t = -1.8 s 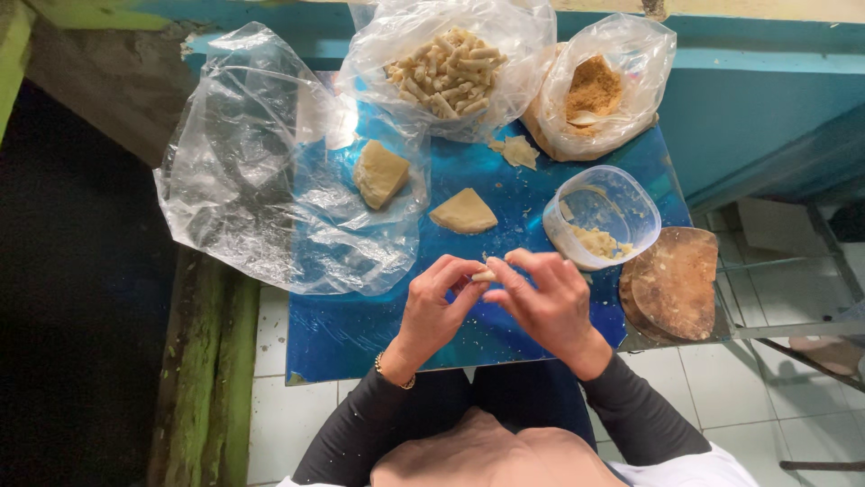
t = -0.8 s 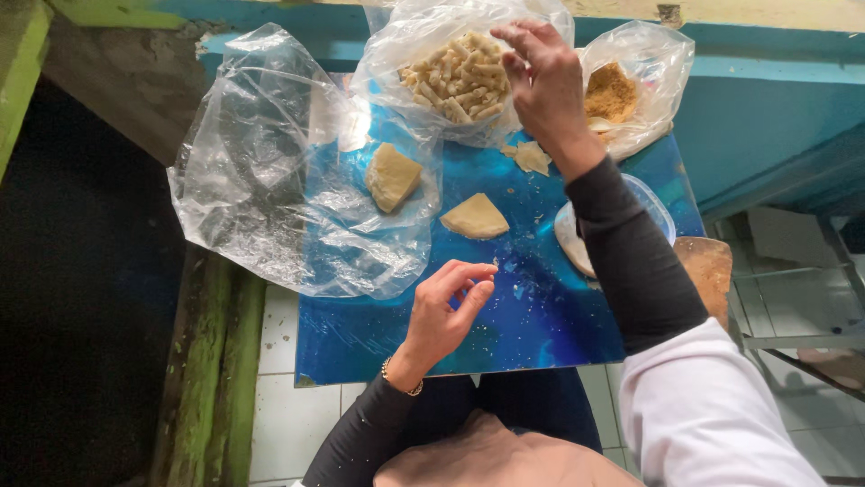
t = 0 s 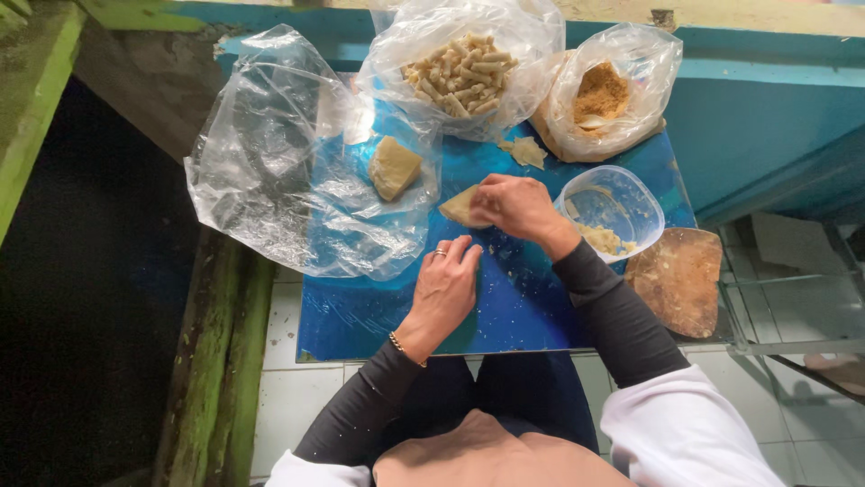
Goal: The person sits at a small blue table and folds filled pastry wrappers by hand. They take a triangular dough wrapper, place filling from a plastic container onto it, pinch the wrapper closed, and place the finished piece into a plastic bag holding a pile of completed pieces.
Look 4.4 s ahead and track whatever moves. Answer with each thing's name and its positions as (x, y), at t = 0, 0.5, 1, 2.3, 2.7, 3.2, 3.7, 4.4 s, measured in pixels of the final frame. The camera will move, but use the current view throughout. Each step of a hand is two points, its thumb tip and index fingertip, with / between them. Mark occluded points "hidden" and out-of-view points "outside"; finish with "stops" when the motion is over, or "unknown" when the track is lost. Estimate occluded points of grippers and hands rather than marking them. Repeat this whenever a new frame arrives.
triangular dough wrapper: (462, 206) (460, 202) (502, 200) (514, 292) stops
left hand: (469, 270)/(475, 249) (468, 257)/(481, 225) (461, 254)/(476, 228) (480, 312)/(488, 297) stops
right hand: (476, 211)/(478, 208) (479, 197)/(476, 193) (525, 209)/(518, 202) (587, 266)/(595, 251) (583, 265)/(595, 251) (584, 260)/(593, 243) (545, 284)/(522, 265) (569, 273)/(544, 262)

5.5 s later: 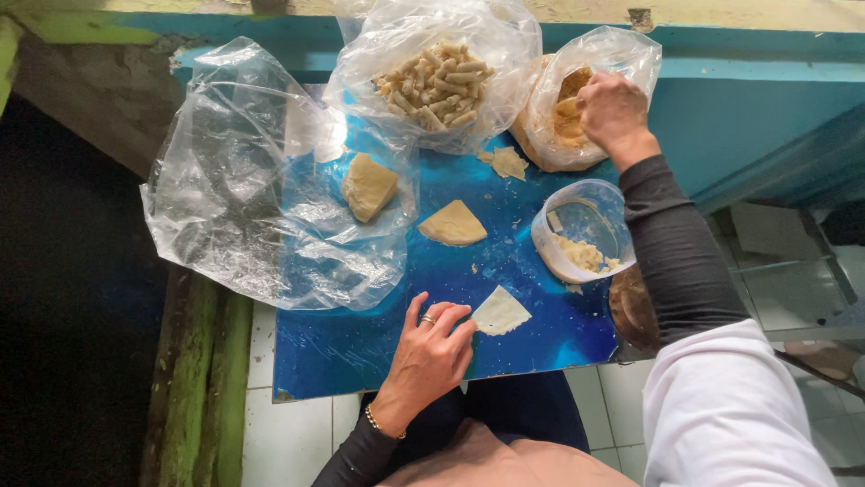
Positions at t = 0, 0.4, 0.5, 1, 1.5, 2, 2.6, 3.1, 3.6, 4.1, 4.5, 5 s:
triangular dough wrapper: (500, 313) (500, 312) (500, 312) (500, 311) (502, 309) (501, 311) (501, 312) (500, 311) (499, 308) (496, 302) stops
white plastic spoon: (574, 107) (590, 117) (599, 117) (543, 268) (517, 299) (514, 304) (591, 115) (572, 105) stops
left hand: (467, 342)/(471, 327) (466, 342)/(471, 327) (467, 341)/(471, 326) (468, 322)/(482, 301) (474, 324)/(499, 302) (479, 331)/(494, 312) (473, 328)/(467, 316) (483, 318)/(472, 316) (494, 322)/(486, 314) (490, 317)/(487, 315) (486, 301)/(482, 299) (489, 311)/(486, 306)
right hand: (584, 102)/(577, 109) (612, 106)/(595, 109) (624, 110)/(607, 109) (576, 266)/(558, 257) (545, 313)/(526, 294) (544, 323)/(531, 305) (598, 111)/(598, 109) (525, 315)/(533, 305) (510, 316)/(514, 302) (499, 328)/(500, 308) (498, 305)/(502, 298) (499, 303)/(504, 298)

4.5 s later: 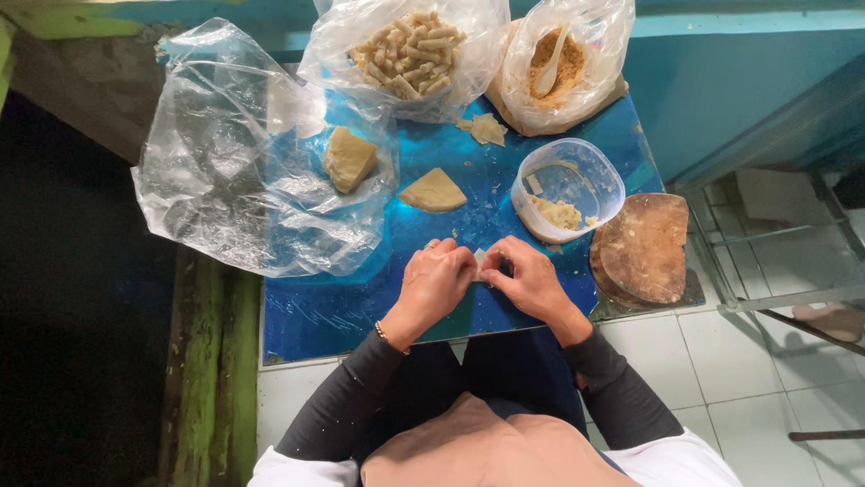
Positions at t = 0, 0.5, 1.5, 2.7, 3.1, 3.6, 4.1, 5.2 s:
triangular dough wrapper: (480, 266) (480, 261) (481, 259) (470, 243) (428, 9) hidden hidden hidden
triangular dough wrapper: hidden hidden hidden hidden hidden (427, 192) (432, 190) (472, 270)
left hand: (472, 268)/(468, 267) (474, 277)/(471, 272) (473, 266)/(471, 265) (464, 237)/(466, 241) (460, 233)/(463, 238) (466, 250)/(461, 250) (435, 241)/(433, 214) (450, 298)/(455, 283)
right hand: (484, 272)/(487, 265) (484, 270)/(489, 264) (484, 271)/(487, 263) (482, 248)/(479, 234) (439, 15)/(435, 6) (441, 193)/(436, 183) (447, 198)/(445, 186) (505, 298)/(480, 276)

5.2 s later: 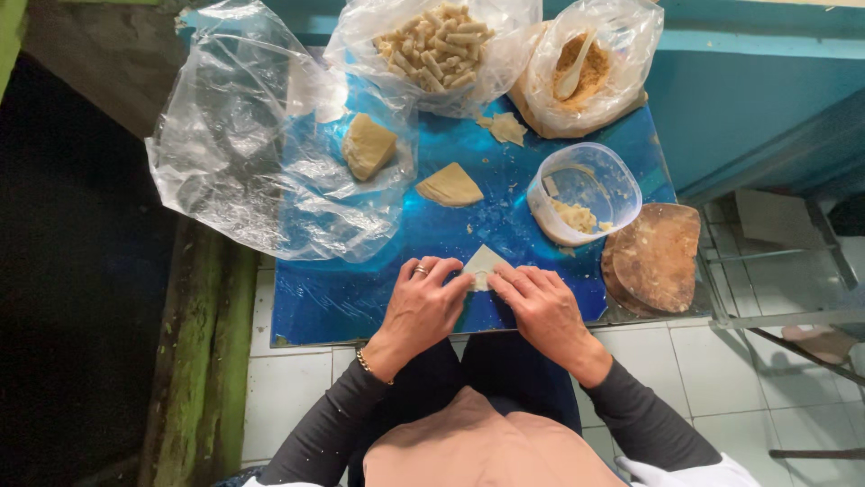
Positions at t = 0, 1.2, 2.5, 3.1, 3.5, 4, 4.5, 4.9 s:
right hand: (515, 298)/(492, 274) (574, 249)/(578, 234) (513, 267)/(481, 249) (514, 266)/(482, 250) (511, 268)/(481, 255) (578, 239)/(575, 228) (591, 244)/(601, 228) (624, 185)/(623, 177)

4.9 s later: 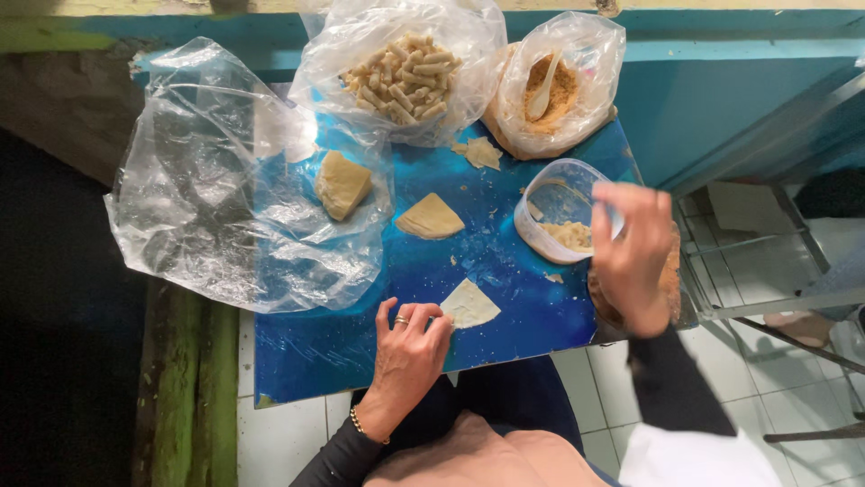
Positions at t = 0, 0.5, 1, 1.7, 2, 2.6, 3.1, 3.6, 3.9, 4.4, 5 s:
white plastic spoon: (543, 91) (540, 103) (551, 110) (546, 183) (494, 290) (482, 299) (514, 260) (536, 120) stops
left hand: (446, 330)/(448, 322) (456, 335)/(448, 328) (451, 324)/(448, 320) (448, 323)/(447, 321) (447, 316)/(446, 308) (455, 320)/(464, 304) (434, 321)/(431, 310) (443, 324)/(435, 316) (446, 318)/(441, 314) (455, 319)/(451, 312) (457, 324)/(458, 302)
right hand: (601, 204)/(599, 197) (554, 80)/(555, 79) (559, 104)/(560, 107) (568, 179)/(567, 177) (517, 283)/(513, 278) (514, 292)/(498, 285) (543, 245)/(540, 244) (547, 133)/(550, 124) (494, 311)/(504, 300) (491, 309)/(502, 303) (483, 319)/(486, 301)

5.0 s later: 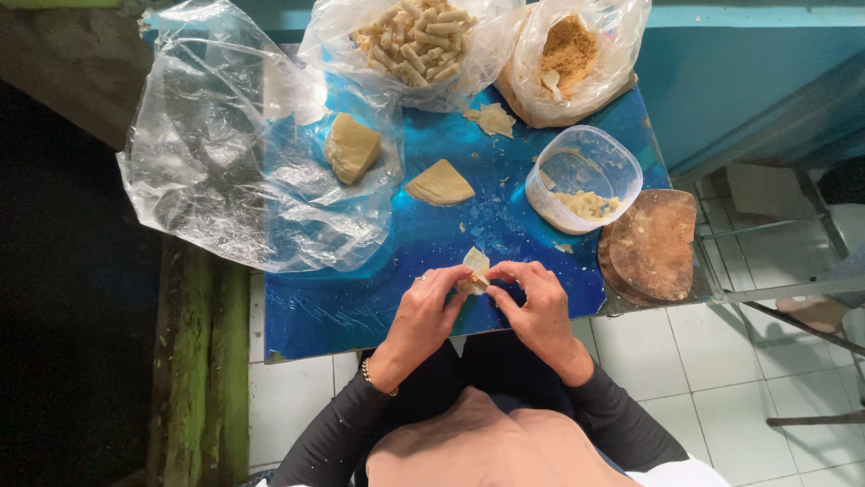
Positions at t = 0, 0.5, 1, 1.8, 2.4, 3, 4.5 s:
left hand: (464, 294)/(466, 271) (463, 288)/(460, 272) (467, 287)/(460, 267) (467, 275)/(461, 274) (468, 272)/(463, 273) (471, 280)/(466, 276) (467, 264)/(465, 262)
right hand: (490, 289)/(494, 272) (483, 301)/(481, 277) (477, 294)/(477, 276) (484, 294)/(482, 271) (483, 271)/(482, 263) (478, 269)/(484, 265) (478, 269)/(482, 258)

